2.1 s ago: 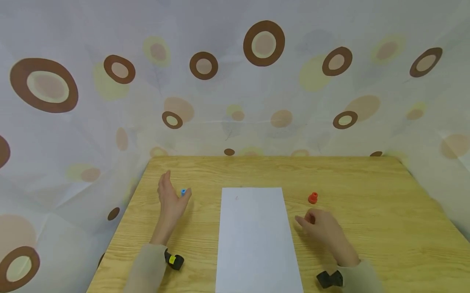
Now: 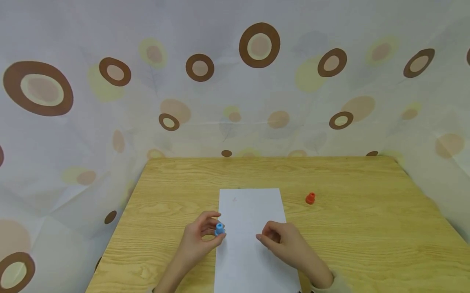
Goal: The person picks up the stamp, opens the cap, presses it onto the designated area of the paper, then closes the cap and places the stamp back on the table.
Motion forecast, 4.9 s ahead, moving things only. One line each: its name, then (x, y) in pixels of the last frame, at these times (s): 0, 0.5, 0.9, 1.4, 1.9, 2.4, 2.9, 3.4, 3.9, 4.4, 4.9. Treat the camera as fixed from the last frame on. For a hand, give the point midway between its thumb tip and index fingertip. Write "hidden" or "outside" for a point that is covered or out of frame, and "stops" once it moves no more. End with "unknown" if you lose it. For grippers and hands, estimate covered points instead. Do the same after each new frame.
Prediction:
blue stamp: (220, 228) (246, 262) (250, 265) (249, 254) stops
blue stamp cap: (220, 233) (228, 242) (235, 250) (245, 260) stops
left hand: (230, 223) (253, 254) (256, 262) (251, 253) (250, 253) (248, 254) stops
right hand: (263, 235) (246, 259) (248, 264) (251, 248) (249, 252) (248, 253) stops

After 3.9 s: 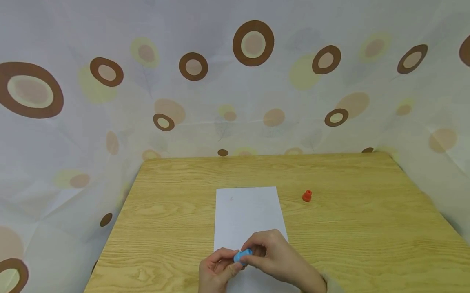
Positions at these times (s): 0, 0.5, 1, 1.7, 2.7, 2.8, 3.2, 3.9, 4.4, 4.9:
blue stamp: (245, 255) (244, 256) (245, 257) (246, 256) (266, 196) (264, 191) (264, 187) (260, 193) (258, 196) (258, 196)
blue stamp cap: (238, 260) (238, 260) (239, 261) (239, 260) (246, 272) stops
left hand: (246, 254) (246, 255) (246, 256) (247, 255) (253, 265) (253, 267) stops
right hand: (245, 254) (245, 255) (245, 256) (246, 254) (268, 196) (268, 192) (266, 186) (262, 193) stops

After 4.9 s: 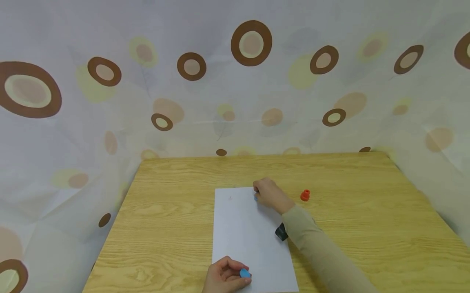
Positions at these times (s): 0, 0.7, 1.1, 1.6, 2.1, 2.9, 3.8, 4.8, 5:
blue stamp: (256, 195) (256, 195) (255, 195) (256, 195) (256, 195) (256, 196) (253, 195) (237, 245) (237, 246)
blue stamp cap: (245, 273) (245, 274) (245, 274) (245, 274) (244, 274) (243, 274) (241, 254) (233, 250) (233, 250)
left hand: (252, 269) (253, 269) (252, 269) (253, 269) (253, 269) (251, 269) (249, 249) (240, 244) (239, 244)
right hand: (262, 192) (263, 192) (262, 192) (263, 192) (262, 192) (262, 192) (257, 192) (242, 242) (241, 245)

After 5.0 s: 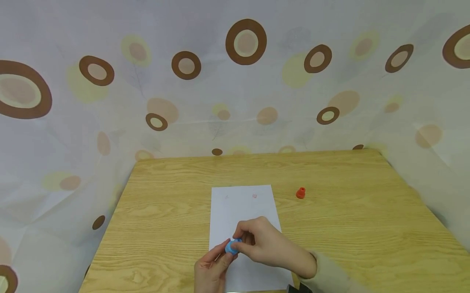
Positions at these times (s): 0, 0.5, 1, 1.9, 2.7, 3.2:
blue stamp: (234, 245) (236, 250) (238, 254) (241, 248) (320, 189) (334, 192)
blue stamp cap: (230, 249) (233, 254) (236, 257) (238, 253) (316, 191) (331, 195)
left hand: (236, 242) (238, 247) (242, 249) (245, 247) (245, 263) (245, 265)
right hand: (238, 243) (241, 247) (243, 252) (242, 244) (318, 187) (332, 188)

